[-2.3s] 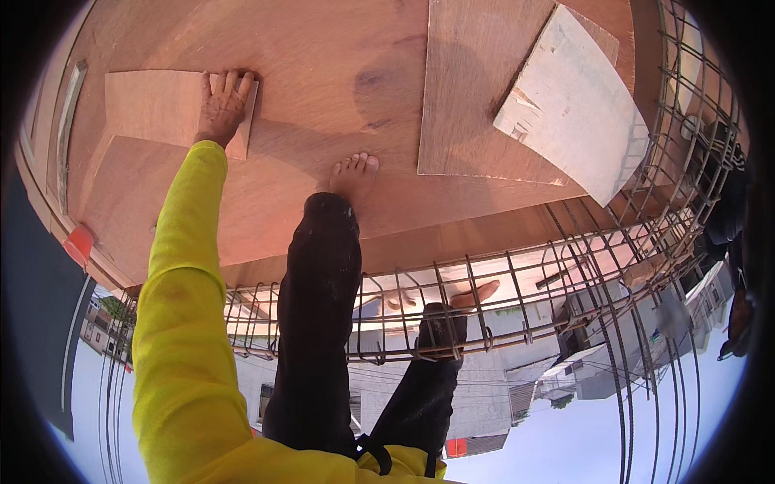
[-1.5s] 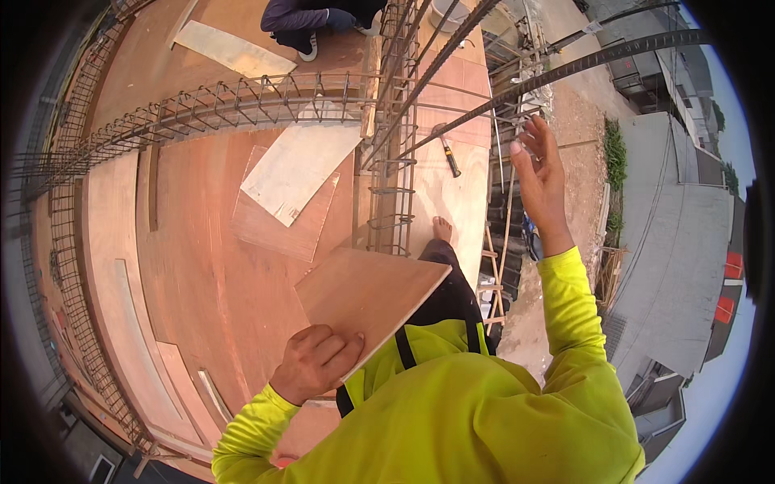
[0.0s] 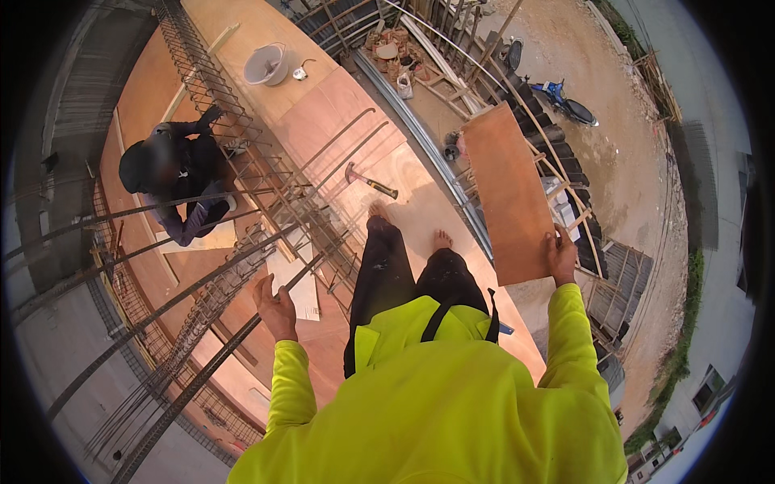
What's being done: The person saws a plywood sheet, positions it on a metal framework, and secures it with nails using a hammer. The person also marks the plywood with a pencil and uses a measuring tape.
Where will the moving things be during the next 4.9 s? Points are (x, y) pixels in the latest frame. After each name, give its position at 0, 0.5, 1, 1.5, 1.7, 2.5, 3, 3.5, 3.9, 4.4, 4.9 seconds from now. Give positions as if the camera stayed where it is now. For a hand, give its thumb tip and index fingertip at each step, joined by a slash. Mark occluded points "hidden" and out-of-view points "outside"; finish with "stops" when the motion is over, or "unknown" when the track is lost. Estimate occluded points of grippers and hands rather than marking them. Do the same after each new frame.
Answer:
small rectangular reddish plywood piece: (510, 194) (437, 158) (363, 123) stops
left hand: (279, 287)/(271, 273) (302, 158)/(300, 144) (319, 113)/(315, 102) (338, 126)/(327, 117) (339, 124)/(327, 115) (345, 123)/(329, 116) (343, 123)/(327, 116) (343, 123)/(327, 116) (348, 119)/(329, 104) stops
right hand: (549, 237)/(554, 226) (471, 184)/(474, 178) (396, 141)/(399, 133) (405, 160)/(409, 150) (405, 155)/(407, 149) stops

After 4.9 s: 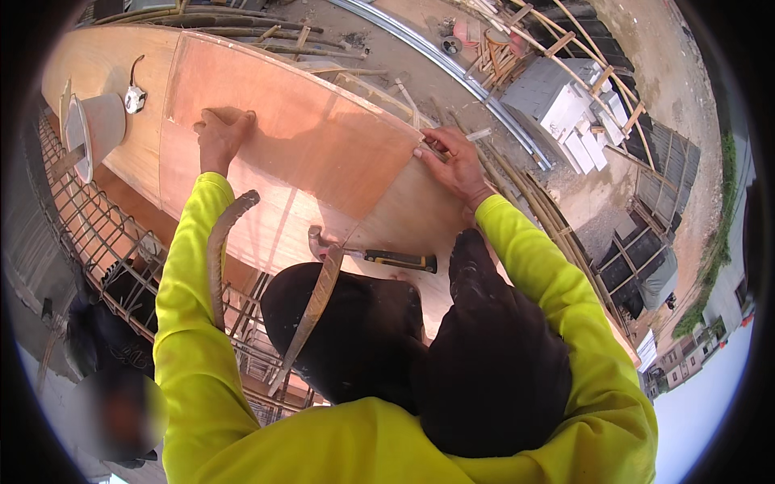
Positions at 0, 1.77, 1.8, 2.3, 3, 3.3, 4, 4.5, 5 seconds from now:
orange pencil: hidden hidden hidden (507, 110) (428, 158) (437, 155) (445, 151) (384, 116) (423, 142)
left hand: (251, 114)/(212, 114) (307, 98)/(231, 97) (308, 98)/(231, 97) (309, 95)/(234, 94) (301, 98)/(229, 88) stops

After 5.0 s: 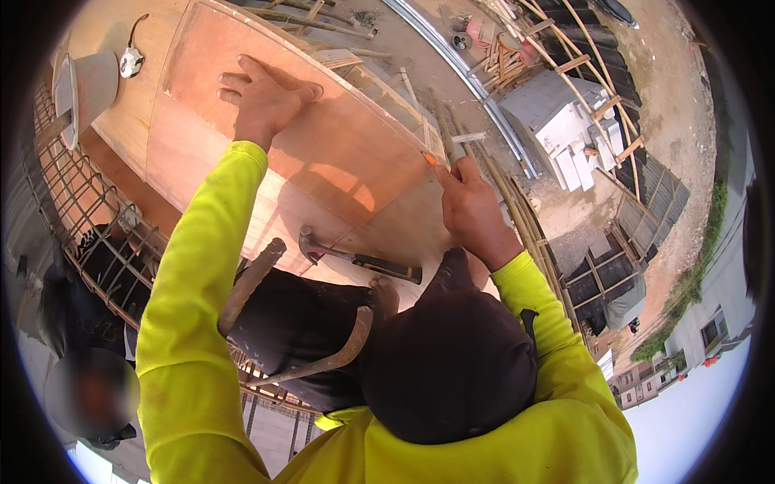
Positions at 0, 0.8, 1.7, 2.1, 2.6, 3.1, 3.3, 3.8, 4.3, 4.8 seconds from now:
small rectangular reddish plywood piece: (291, 119) (291, 119) (278, 103) (279, 100) (279, 98) (281, 105) (283, 101) (289, 104) (280, 104) (277, 108)
orange pencil: (434, 162) (424, 154) (320, 67) (263, 30) (253, 21) (409, 133) (452, 153) (436, 147) (416, 132) (421, 141)
left hand: (316, 89)/(239, 62) (314, 89)/(238, 61) (322, 92)/(246, 64) (320, 88)/(252, 62) (326, 92)/(254, 62) (328, 93)/(250, 62) (327, 91)/(247, 60) (276, 108)/(226, 103) (264, 93)/(222, 101) (263, 99)/(219, 87)
right hand: (449, 188)/(434, 166) (439, 182)/(426, 160) (334, 91)/(324, 74) (273, 50)/(274, 43) (266, 37)/(263, 31) (422, 152)/(415, 139) (438, 167)/(444, 149) (424, 155)/(430, 151) (406, 143)/(411, 139) (408, 151)/(413, 137)

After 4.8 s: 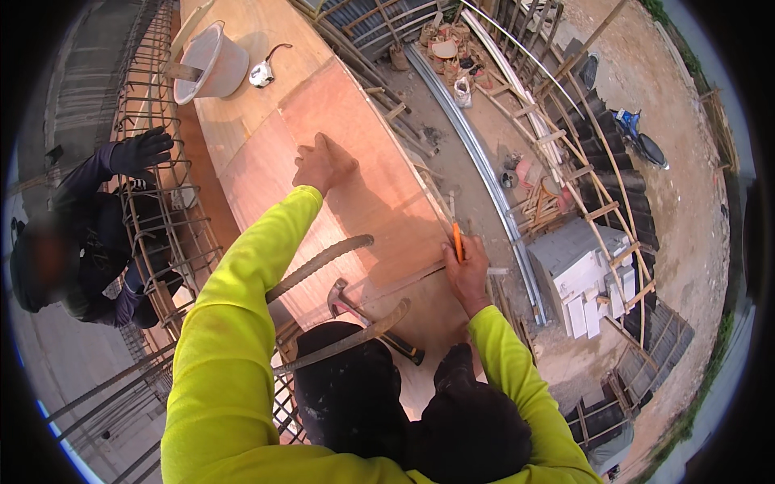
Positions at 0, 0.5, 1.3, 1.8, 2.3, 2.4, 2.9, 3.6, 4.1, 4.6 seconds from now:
small rectangular reddish plywood piece: (361, 177) (362, 178) (363, 167) (361, 163) (361, 164) (361, 164) (373, 184) (324, 201) (338, 205) (328, 199)
orange pencil: (458, 241) (458, 244) (376, 108) (368, 95) (346, 65) (365, 88) (474, 289) (492, 421) hidden hidden
left hand: (351, 166)/(320, 139) (364, 168)/(347, 116) (377, 171)/(349, 119) (380, 172)/(353, 119) (380, 172)/(354, 120) (379, 170)/(354, 119) (374, 158)/(392, 118) (287, 191)/(309, 161) (301, 191)/(308, 170) (284, 193)/(291, 174)
right hand: (446, 246)/(453, 237) (447, 246)/(454, 234) (382, 119)/(379, 106) (373, 108)/(373, 97) (353, 70)/(355, 73) (376, 97)/(380, 99) (477, 304)/(478, 286) (486, 422)/(494, 418) unknown

